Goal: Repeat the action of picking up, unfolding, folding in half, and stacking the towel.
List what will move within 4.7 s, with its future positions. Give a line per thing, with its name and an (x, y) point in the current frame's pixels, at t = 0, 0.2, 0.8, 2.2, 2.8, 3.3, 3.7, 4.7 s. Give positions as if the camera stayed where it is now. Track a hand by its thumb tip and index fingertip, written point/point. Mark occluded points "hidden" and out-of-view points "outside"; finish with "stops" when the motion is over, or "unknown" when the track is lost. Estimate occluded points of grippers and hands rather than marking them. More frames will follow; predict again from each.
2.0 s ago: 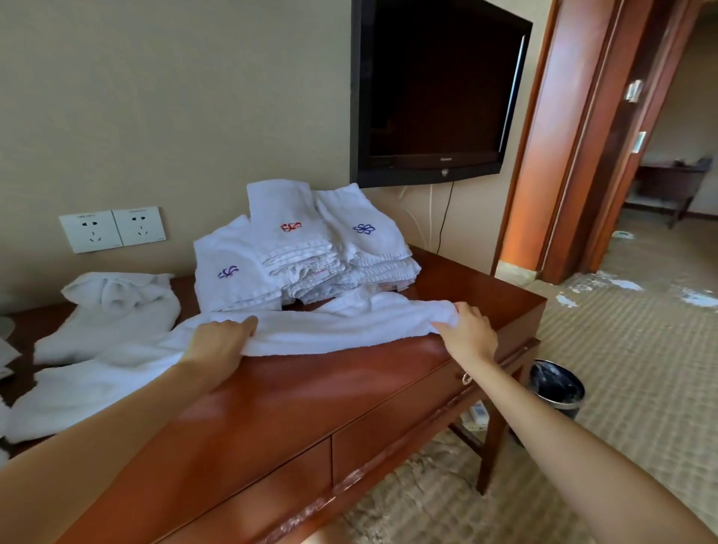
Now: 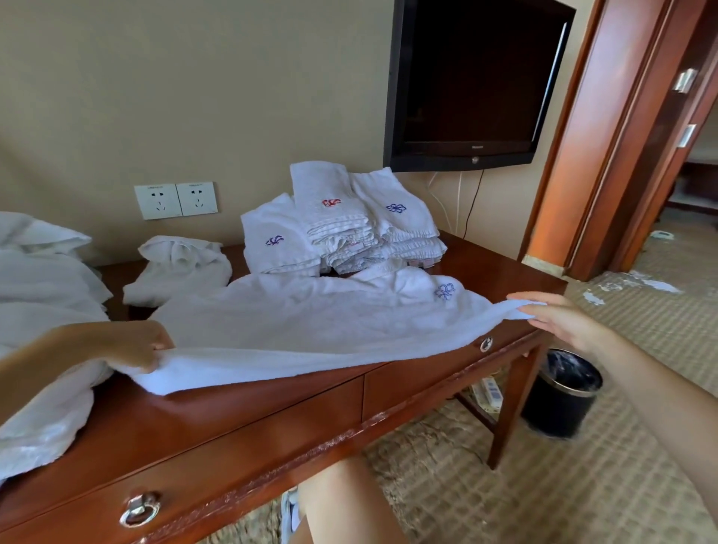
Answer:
white towel with blue flower logo: (325, 325) (330, 326) (330, 320) (344, 318) (356, 310) (347, 316) stops
right hand: (515, 311)/(507, 299) (519, 317)/(514, 309) (482, 284)/(488, 285) (383, 285)/(380, 277) (289, 303)/(287, 293) (282, 296)/(287, 272) (282, 303)/(283, 296) (269, 288)/(268, 278)

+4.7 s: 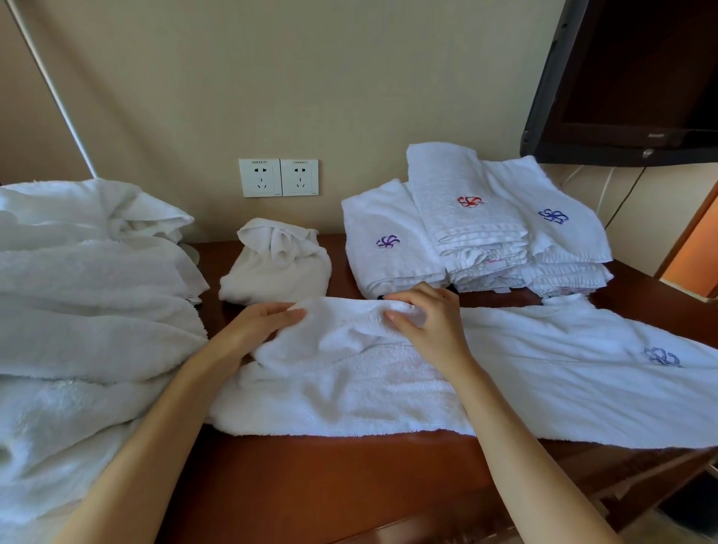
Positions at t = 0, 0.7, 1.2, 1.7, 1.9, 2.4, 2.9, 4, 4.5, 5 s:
white towel with blue flower logo: (488, 368) (515, 371) (527, 388) (543, 390) (484, 378) (502, 386) (527, 387) (554, 384) (515, 361) (495, 367)
left hand: (306, 308)/(308, 311) (257, 291)/(266, 287) (241, 361)/(246, 360) (284, 413)/(289, 381) (391, 388)/(395, 369) (556, 334)/(527, 335) (590, 299)/(556, 306) (647, 318)/(655, 251) (653, 383)/(689, 304) (598, 358)/(660, 334)
right hand: (386, 311)/(385, 297) (415, 320)/(418, 319) (421, 385)/(417, 381) (441, 407)/(427, 401) (494, 377)/(486, 371) (679, 356)/(687, 332) outside (694, 274)/(661, 283) (687, 308)/(679, 310) outside

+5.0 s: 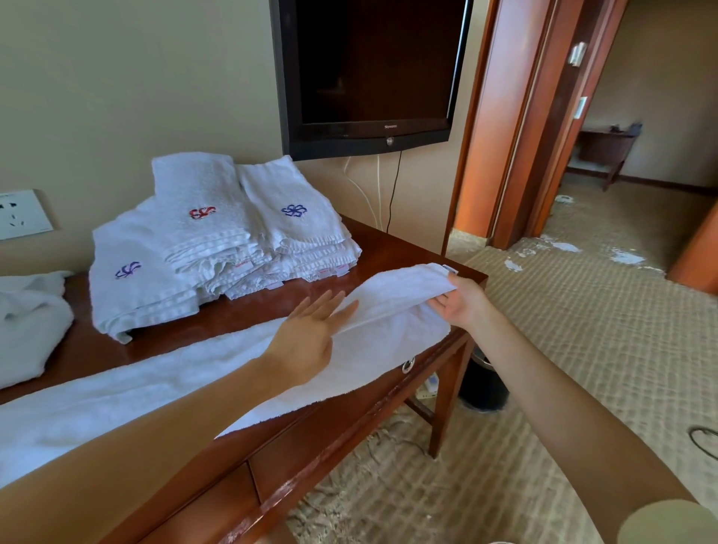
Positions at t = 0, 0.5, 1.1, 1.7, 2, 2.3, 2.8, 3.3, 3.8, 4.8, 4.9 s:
white towel with blue flower logo: (247, 365) (232, 372) (229, 371) (220, 355) (194, 368) (220, 367) (228, 368) (224, 369) (204, 380) (286, 309) (300, 305)
left hand: (318, 329)/(354, 295) (365, 393)/(378, 351) (364, 361)/(366, 324) (320, 333)/(329, 305) (291, 355)/(301, 321) (198, 413)/(222, 355) outside outside outside (275, 358)/(260, 296) (286, 350)/(273, 290)
right hand: (441, 275)/(430, 274) (449, 319)/(443, 334) (420, 281)/(430, 277) (409, 278)/(422, 267) (360, 286)/(355, 279) (242, 347)/(241, 328) outside outside outside (318, 279)/(305, 281) (346, 270)/(336, 270)

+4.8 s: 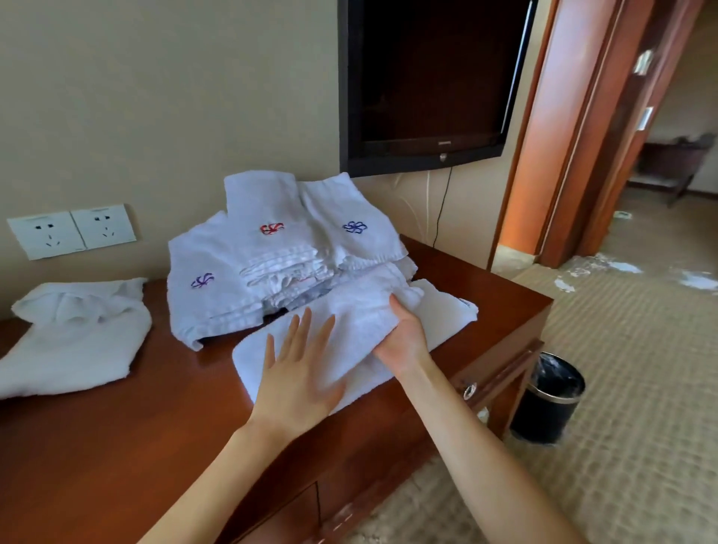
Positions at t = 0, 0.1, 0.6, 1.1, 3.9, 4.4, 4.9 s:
white towel with blue flower logo: (353, 328) (366, 323) (381, 323) (384, 327) hidden (363, 370) (417, 268)
left hand: (345, 378)/(330, 313) (353, 369)/(342, 307) (345, 374)/(368, 322) (370, 377)/(367, 333) unknown
right hand: (383, 298)/(371, 299) (410, 290)/(401, 289) (443, 287)/(441, 285) (443, 299)/(461, 290) unknown

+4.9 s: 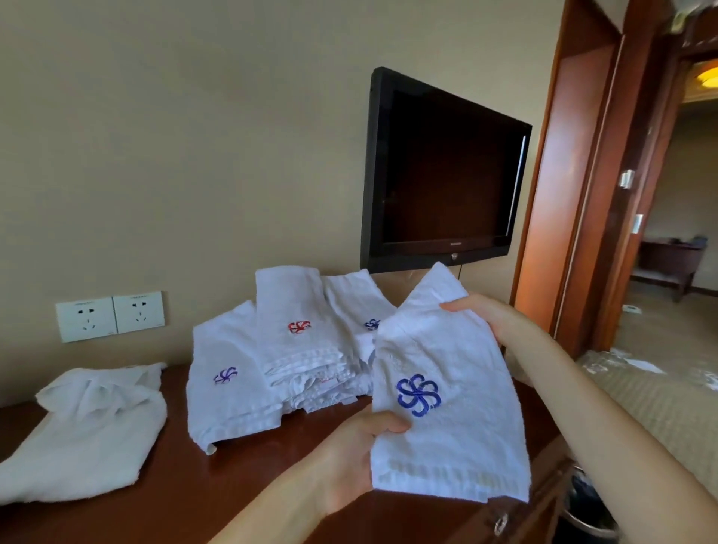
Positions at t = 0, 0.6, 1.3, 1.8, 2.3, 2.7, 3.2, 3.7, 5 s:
white towel with blue flower logo: (447, 387) (461, 374) (417, 308) (371, 289) (366, 309) stops
white towel with red flower logo: (92, 433) (92, 433) (92, 433) (92, 433) (92, 433) (92, 433) (92, 433) (92, 433) (160, 405)
left hand: (413, 437)/(428, 413) (429, 423)/(447, 401) (403, 357)/(404, 334) (371, 330)/(361, 308) (368, 335)/(351, 328) (369, 349)/(363, 338) (201, 511)/(223, 488) outside (46, 503)/outside
right hand: (439, 302)/(448, 302) (444, 290)/(449, 286) (409, 235)/(407, 228) (366, 241)/(370, 233) (360, 282)/(383, 265) (400, 308)/(395, 312) (287, 458)/(279, 452) outside/(96, 530) (183, 437)/(176, 426)

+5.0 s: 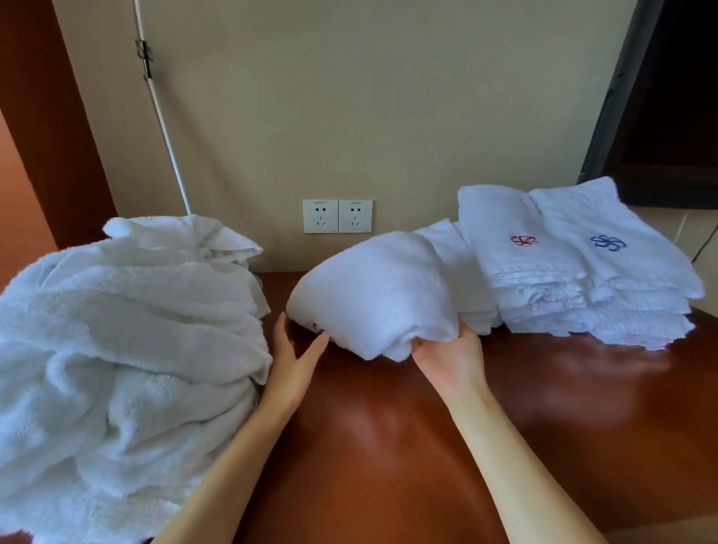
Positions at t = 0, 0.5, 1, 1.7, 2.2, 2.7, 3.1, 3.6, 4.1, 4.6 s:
white towel with red flower logo: (376, 294) (410, 340) (417, 363) (472, 371) (472, 365) (477, 364) (491, 377) (500, 373) (488, 373) (457, 373)
left hand: (331, 330)/(286, 307) (373, 368)/(349, 359) (369, 373)/(353, 374) (377, 356)/(379, 331) (416, 395)/(371, 377) (354, 390)/(354, 391) (418, 428)/(396, 373) (348, 421)/(360, 400) (343, 339)/(321, 326) (551, 400)/(498, 339)
right hand: (429, 310)/(426, 298) (439, 364)/(448, 356) (514, 345)/(510, 333) (410, 429)/(414, 349) (555, 361)/(537, 360) (678, 392)/(654, 379) (624, 381)/(688, 342) (429, 431)/(413, 408) (420, 420)/(419, 419) (657, 398)/(709, 413)

